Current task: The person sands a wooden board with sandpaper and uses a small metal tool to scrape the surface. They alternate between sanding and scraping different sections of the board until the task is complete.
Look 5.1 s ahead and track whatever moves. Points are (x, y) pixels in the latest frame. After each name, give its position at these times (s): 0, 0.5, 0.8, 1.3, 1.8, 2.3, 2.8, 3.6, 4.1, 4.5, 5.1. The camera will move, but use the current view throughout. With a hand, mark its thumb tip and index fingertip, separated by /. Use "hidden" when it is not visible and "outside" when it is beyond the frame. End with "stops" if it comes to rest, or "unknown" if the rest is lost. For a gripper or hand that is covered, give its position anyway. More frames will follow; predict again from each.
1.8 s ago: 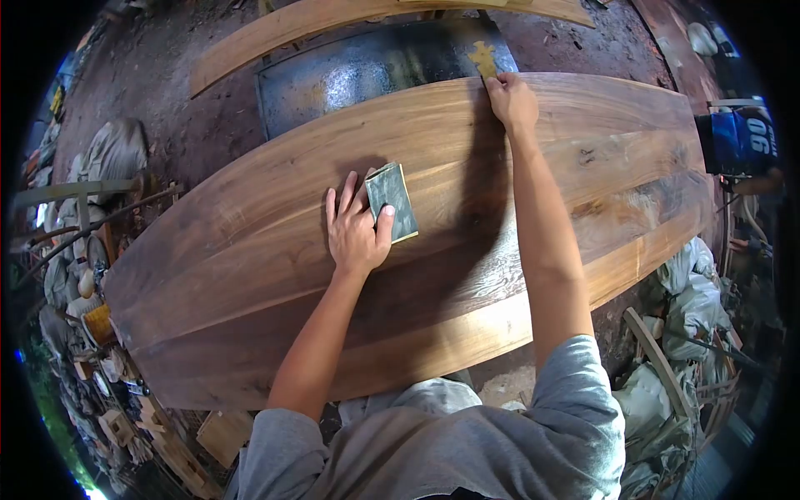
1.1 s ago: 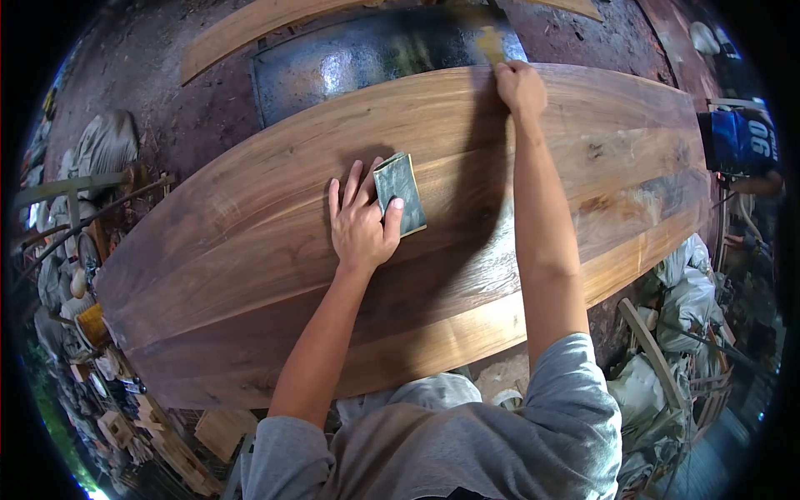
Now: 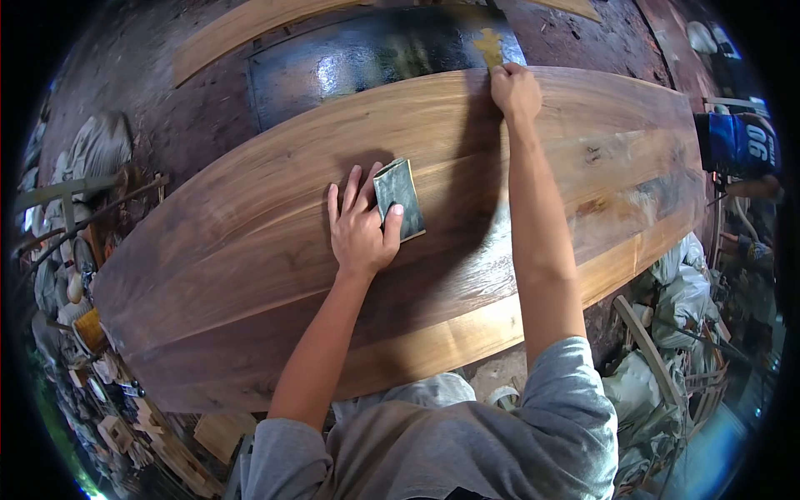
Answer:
gray sanding block: (400, 200) (398, 201) (398, 201) (397, 202) (397, 202) (400, 202) (401, 203) (380, 192) (376, 191) (375, 191) (364, 192)
flat brass-colored wrench-shaped scraper: (490, 50) (478, 50) (464, 50) (452, 50) (466, 51) (416, 101) (513, 366) (582, 320) (582, 303) (606, 291) (632, 284)
left hand: (396, 207)/(391, 188) (397, 207)/(392, 189) (396, 207)/(391, 188) (394, 207)/(391, 189) (398, 211)/(394, 191) (404, 213)/(387, 191) (408, 210)/(385, 195) (393, 197)/(365, 194) (389, 197)/(361, 193) (390, 195)/(361, 192) (384, 190)/(344, 212)
right hand: (497, 66)/(499, 64) (486, 67)/(488, 68) (476, 68)/(478, 67) (464, 68)/(468, 67) (478, 68)/(479, 68) (431, 128)/(428, 127) (522, 380)/(523, 376) (591, 331)/(591, 328) (584, 319)/(580, 319) (605, 308)/(602, 309) (632, 293)/(640, 275)

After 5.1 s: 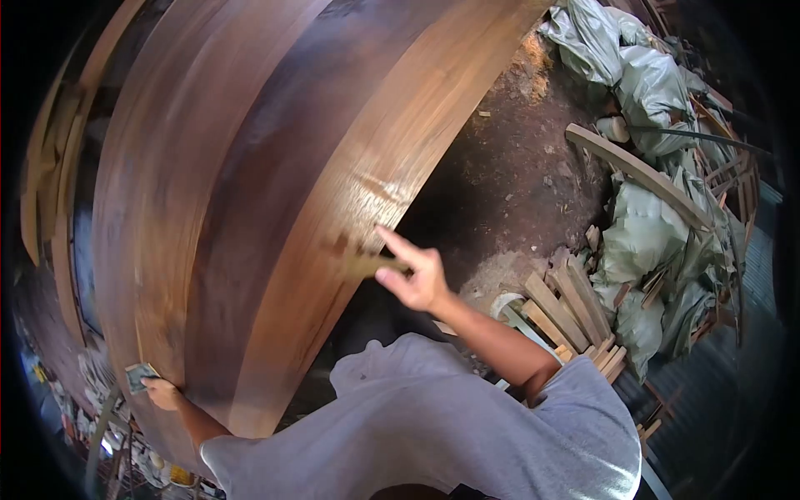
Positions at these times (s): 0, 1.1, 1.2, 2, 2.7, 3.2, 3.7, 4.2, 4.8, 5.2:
gray sanding block: (144, 377) (158, 302) (158, 302) (158, 302) (158, 302) (159, 301) (159, 302) (157, 301) stops
flat brass-colored wrench-shaped scraper: (365, 264) outside outside outside outside outside outside stops
left hand: (142, 377)/(152, 386) (153, 304)/(178, 301) (153, 303)/(178, 301) unknown
right hand: (381, 271)/(382, 227) outside outside outside outside outside outside outside/(560, 4) outside outside

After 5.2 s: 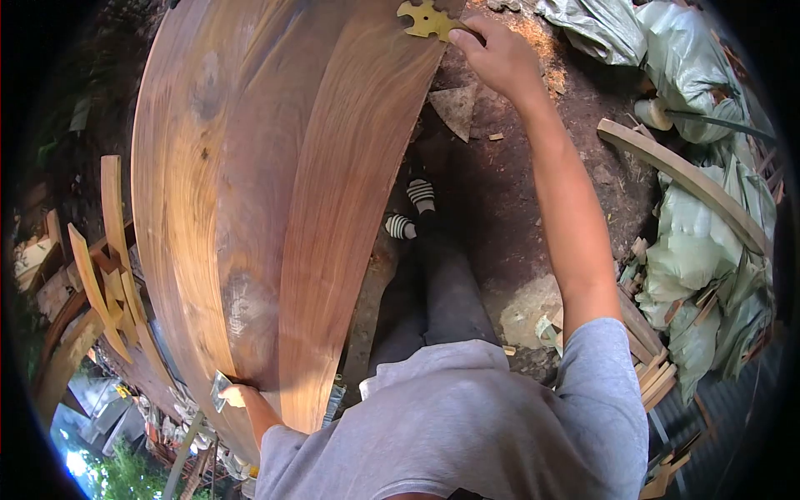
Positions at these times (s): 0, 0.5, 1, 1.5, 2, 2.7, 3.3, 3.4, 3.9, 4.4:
gray sanding block: (221, 391) (221, 391) (223, 391) (222, 391) (222, 392) (226, 389) (305, 387) (312, 392) (342, 387) (291, 231)
flat brass-colored wrench-shaped scraper: (432, 22) (424, 38) (382, 136) (403, 72) (395, 94) (350, 300) (324, 383) (339, 383) (392, 381) (424, 377)
left hand: (216, 381)/(211, 386) (218, 393)/(228, 388) (217, 393)/(232, 391) (218, 394)/(232, 390) (219, 395)/(233, 392) (223, 395)/(232, 384) (295, 397)/(303, 368) (302, 403)/(309, 374) (353, 398)/(358, 370) (431, 375)/(433, 372)
right hand: (455, 36)/(466, 28) (436, 61)/(447, 60) (406, 141)/(419, 135) (414, 98)/(428, 98) (407, 125)/(421, 132) (356, 303)/(364, 296) (315, 380)/(313, 378) (319, 376)/(323, 374) (344, 401)/(329, 378) (327, 269)/(293, 243)

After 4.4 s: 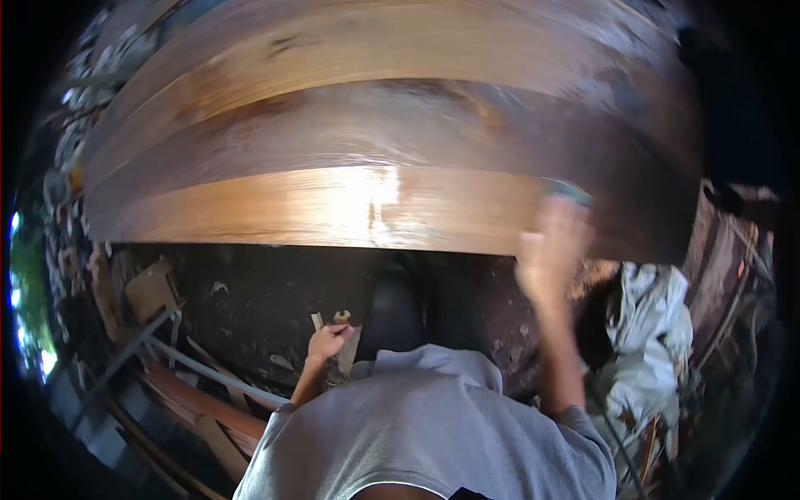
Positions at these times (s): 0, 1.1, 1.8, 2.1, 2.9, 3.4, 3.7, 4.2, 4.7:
gray sanding block: (566, 204) (627, 245) (686, 256) (593, 250) (686, 264) (681, 226) (458, 183) (141, 222) (184, 220)
flat brass-colored wrench-shaped scraper: (341, 321) (318, 315) (318, 312) (329, 299) (333, 306) (328, 315) (313, 326) (261, 343) hidden
left hand: (353, 328)/(349, 325) (326, 318)/(330, 318) (324, 315)/(327, 314) (332, 305)/(337, 303) (339, 312)/(342, 311) (336, 321)/(338, 319) (318, 328)/(321, 328) (264, 346)/(269, 346) (267, 371)/(275, 374)
right hand: (529, 235)/(549, 200) (599, 243)/(625, 222) (676, 248)/(689, 250) (575, 262)/(606, 240) (672, 251)/(688, 247) (676, 225)/(689, 217) (440, 210)/(457, 169) (150, 235)/(140, 218) (187, 229)/(181, 205)

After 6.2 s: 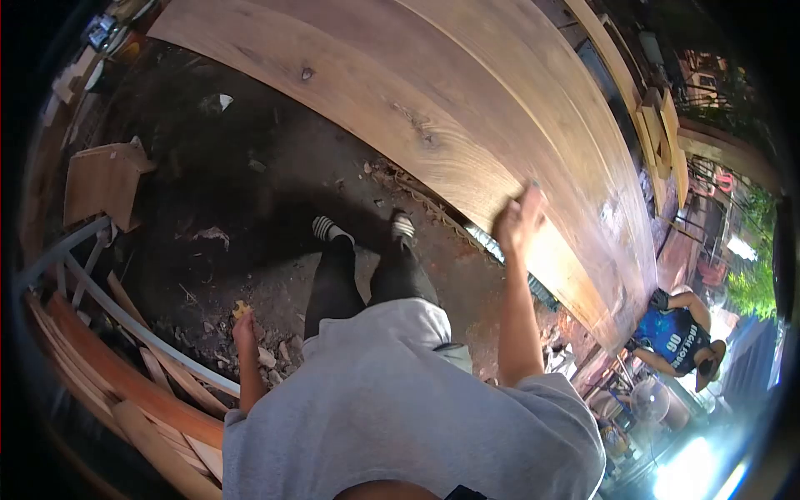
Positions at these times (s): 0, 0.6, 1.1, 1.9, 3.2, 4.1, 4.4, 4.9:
gray sanding block: (531, 200) (500, 172) (355, 56) (347, 40) outside outside (483, 72) outside
flat brass-colored wrench-shaped scraper: (241, 311) (239, 270) (212, 288) (133, 231) (111, 81) hidden hidden hidden
left hand: (249, 311)/(254, 311) (246, 277)/(247, 276) (216, 290)/(219, 290) (134, 227)/(140, 236) (111, 83)/(111, 92) outside/(182, 5) outside/(184, 4) outside/(176, 6)
right hand: (508, 199)/(527, 180) (484, 185)/(502, 167) (322, 78)/(344, 45) (320, 40)/(354, 23) outside outside (464, 52)/(495, 63) outside

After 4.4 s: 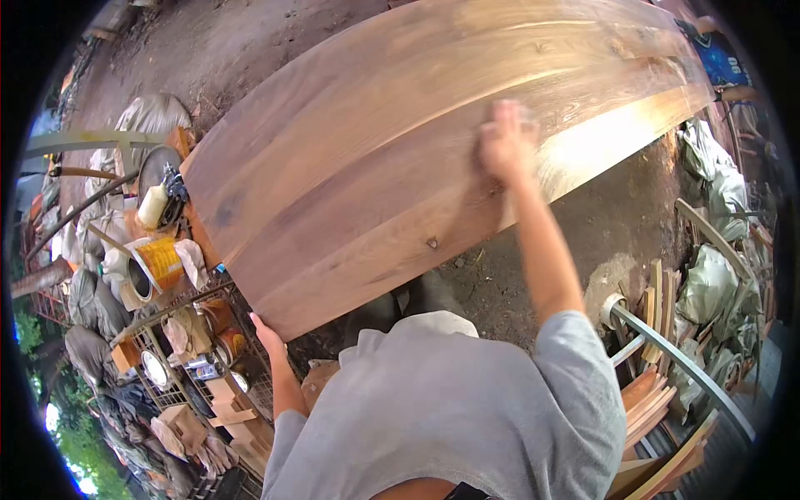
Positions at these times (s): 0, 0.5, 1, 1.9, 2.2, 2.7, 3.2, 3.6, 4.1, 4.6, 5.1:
gray sanding block: (509, 121) (307, 252) (259, 300) (291, 265) (501, 125) (369, 185) (631, 80) (647, 90) (603, 90) (617, 74) (656, 58)
flat brass-colored wrench-shaped scraper: hidden hidden (214, 340) (220, 297) (223, 285) (361, 77) (444, 29) (448, 26) (448, 30) (452, 26) (491, 28)
left hand: (251, 313)/(264, 307) (254, 315)/(267, 316) (229, 344)/(229, 336) (239, 296)/(239, 291) (244, 287)/(239, 282) (373, 93)/(369, 79) (451, 38)/(447, 25) (455, 36)/(451, 22) (457, 38)/(448, 26) (459, 32)/(449, 21) (499, 34)/(486, 23)
right hand: (485, 125)/(499, 102) (303, 277)/(296, 246) (256, 289)/(256, 289) (304, 286)/(280, 264) (482, 131)/(497, 107) (370, 202)/(372, 168) (617, 78)/(624, 72) (637, 86)/(643, 80) (604, 108)/(604, 85) (621, 86)/(616, 69) (643, 56)/(647, 52)

